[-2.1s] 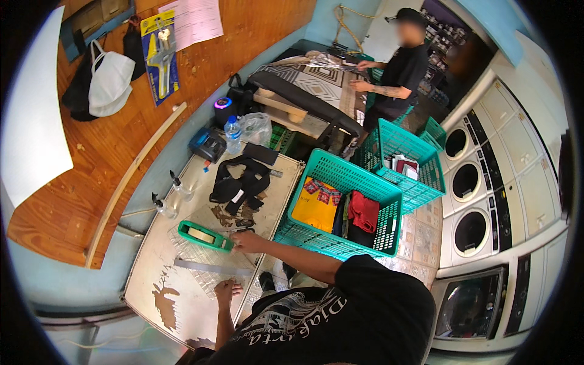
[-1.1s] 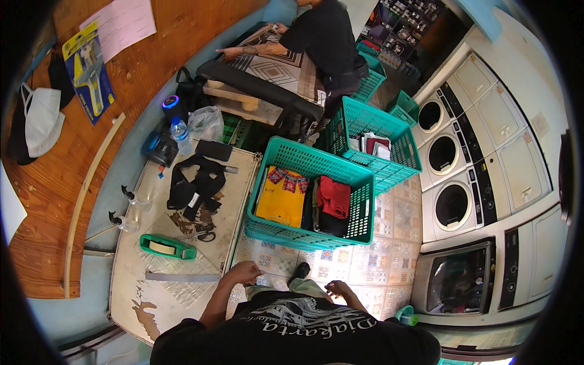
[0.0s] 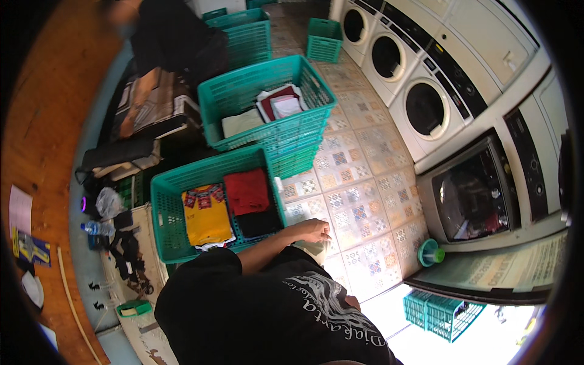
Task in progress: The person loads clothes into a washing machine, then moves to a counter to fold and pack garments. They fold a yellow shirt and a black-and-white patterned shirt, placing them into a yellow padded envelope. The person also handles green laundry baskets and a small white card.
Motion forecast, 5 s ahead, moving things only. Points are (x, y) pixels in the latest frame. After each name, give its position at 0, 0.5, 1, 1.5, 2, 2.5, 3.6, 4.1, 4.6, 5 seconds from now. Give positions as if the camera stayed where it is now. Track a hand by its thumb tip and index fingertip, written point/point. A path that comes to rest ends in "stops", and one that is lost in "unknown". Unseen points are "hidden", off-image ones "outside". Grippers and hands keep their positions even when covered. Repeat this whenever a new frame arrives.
left hand: (329, 240)/(325, 234) (349, 206)/(338, 203) (367, 163)/(359, 165) (365, 142)/(356, 146) (344, 134)/(341, 141) (328, 88)/(325, 89) (296, 58)/(293, 60) (287, 42)/(287, 45) (294, 45)/(295, 47) (300, 36)/(300, 38)
right hand: (343, 296)/(343, 297) (386, 228)/(384, 230) (398, 217)/(397, 219) (405, 162)/(404, 164) (388, 119)/(388, 123) (385, 86)/(385, 87) (333, 31)/(333, 33) (316, 29)/(317, 31) (263, 7)/(259, 7) (253, 3)/(254, 5)

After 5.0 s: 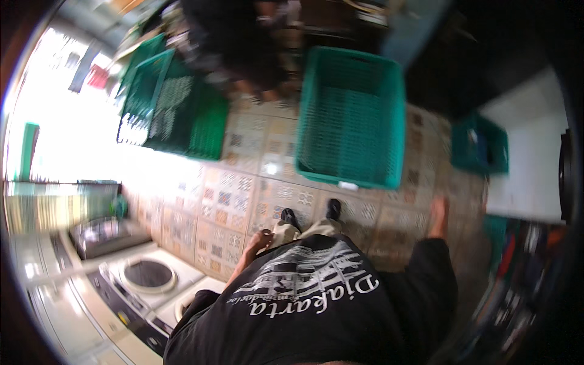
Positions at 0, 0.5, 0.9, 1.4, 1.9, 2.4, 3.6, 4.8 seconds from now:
left hand: (272, 235)/(272, 233) (224, 257)/(227, 259) (191, 271)/(194, 270) (181, 276)/(185, 276) (157, 274)/(161, 274) (92, 242)/(94, 243) (74, 155)/(75, 157) (91, 62)/(93, 63)
right hand: (438, 194)/(435, 196) (258, 195)/(261, 197) (207, 192)/(210, 191) (149, 194)/(152, 194) (117, 216)/(120, 214) (107, 189)/(110, 187) (81, 103)/(85, 104) (96, 51)/(99, 50)

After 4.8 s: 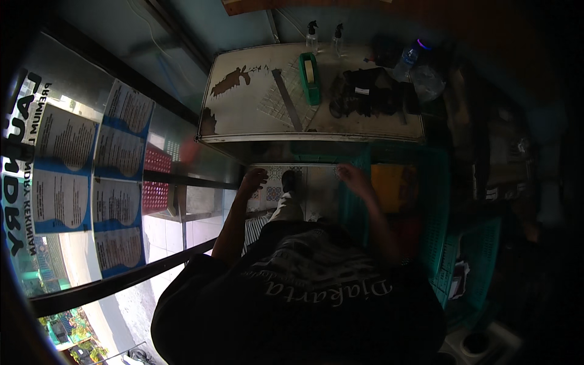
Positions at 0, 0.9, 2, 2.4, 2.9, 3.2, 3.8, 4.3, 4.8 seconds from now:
green tape dispenser: (309, 78) (310, 75) (340, 75) (348, 74) stops
metal ruler: (287, 99) (287, 99) (287, 99) (287, 99) (260, 104) (274, 94) (297, 95) (325, 89) (325, 99)
tape-covered folding board: (290, 96) (293, 97) (302, 95) (278, 100) (272, 99) (269, 98) (272, 99) (264, 100) (262, 95)
left hand: (265, 173)/(266, 172) (269, 112)/(261, 108) (272, 107)/(265, 108) (241, 113)/(235, 114) (237, 116)/(233, 116) (234, 108)/(230, 106) (235, 109)/(232, 104) (227, 98)/(225, 92) (296, 130)/(297, 114)
right hand: (339, 172)/(340, 166) (305, 97)/(329, 86) (340, 93)/(354, 87) (346, 92)/(362, 88) (262, 124)/(264, 109) (278, 116)/(285, 104) (305, 121)/(312, 115) (322, 117)/(328, 115) (366, 191)/(365, 189)

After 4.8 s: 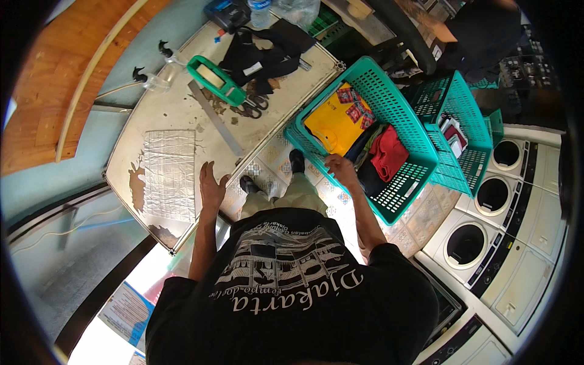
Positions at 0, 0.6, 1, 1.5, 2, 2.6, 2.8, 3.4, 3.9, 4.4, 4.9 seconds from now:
tape-covered folding board: (170, 174) (170, 174) (170, 174) (170, 174) (170, 174) (170, 174) (170, 174) (167, 193) (128, 240) stops
folded yellow shirt with plaid patches: (339, 119) (339, 119) (337, 118) (338, 115) (349, 108) (405, 108) (374, 130) (117, 282) (135, 245) (160, 230) (120, 211)
left hand: (227, 176)/(213, 162) (258, 182)/(220, 159) (257, 184)/(219, 162) (259, 182)/(219, 162) (260, 178)/(220, 160) (262, 174)/(223, 156) (244, 171)/(220, 155) (187, 197)/(162, 191) (167, 195)/(187, 179) (165, 218)/(169, 213) (128, 236)/(123, 235)
right hand: (330, 163)/(327, 160) (360, 120)/(363, 116) (357, 107)/(359, 103) (356, 111)/(363, 108) (364, 115)/(362, 105) (413, 112)/(411, 105) (416, 110)/(416, 102) (214, 178)/(213, 158) (151, 194)/(150, 173) (170, 160)/(175, 155) (149, 159)/(137, 156)

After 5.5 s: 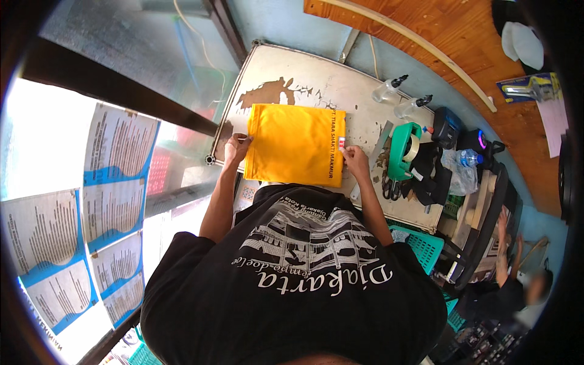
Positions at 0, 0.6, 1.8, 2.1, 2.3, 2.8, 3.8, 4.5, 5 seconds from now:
folded yellow shirt with plaid patches: (295, 144) (298, 143) (295, 132) stops
clear spray bottle with black nozzle: (387, 89) (387, 89) (387, 89) (387, 89) (387, 89) (387, 89) (385, 116) (353, 164) (349, 161)
left hand: (252, 138)/(245, 138) (260, 137)/(254, 134) (254, 129)/(249, 131) (251, 131)/(246, 131) (253, 130)/(247, 130) (251, 130)/(246, 131) (253, 129)/(247, 129) (238, 165)/(231, 159) (254, 172)/(253, 160)
right hand: (343, 151)/(349, 151) (340, 145)/(345, 143) (339, 142)/(345, 145) (340, 164)/(346, 163) (342, 172)/(347, 169) (347, 169)/(351, 169) (404, 89)/(400, 86) (354, 146)/(347, 143) (341, 144)/(341, 135)

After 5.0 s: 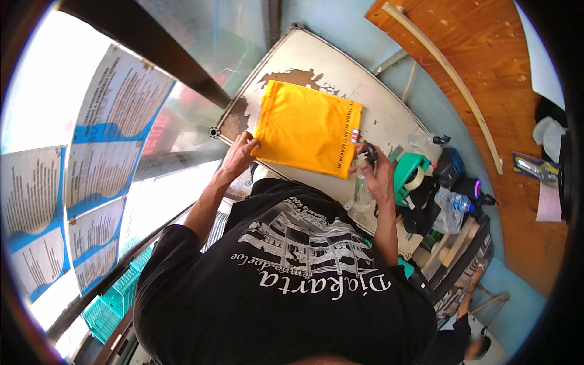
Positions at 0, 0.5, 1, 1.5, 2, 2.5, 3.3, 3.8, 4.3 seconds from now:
folded yellow shirt with plaid patches: (307, 128) (307, 128) (307, 128) (307, 128) (307, 128) (307, 128) (305, 124) (289, 114) (290, 117)
clear spray bottle with black nozzle: (364, 180) (332, 186) (341, 162) (315, 149) (339, 164) (372, 210) (378, 194) (351, 163) (355, 171)
left hand: (257, 157)/(259, 146) (271, 130)/(268, 121) (302, 140)/(286, 113) (308, 138)/(289, 109) (305, 145)/(288, 115) (329, 134)/(321, 125) (351, 136)/(346, 134) (298, 101)/(293, 105) (318, 110)/(313, 110)
right hand: (360, 161)/(361, 151) (318, 183)/(323, 167) (334, 136)/(332, 132) (294, 116)/(297, 121) (331, 133)/(328, 134) (374, 187)/(372, 183) (394, 179)/(384, 169) (370, 137)/(350, 137) (369, 145)/(354, 148)

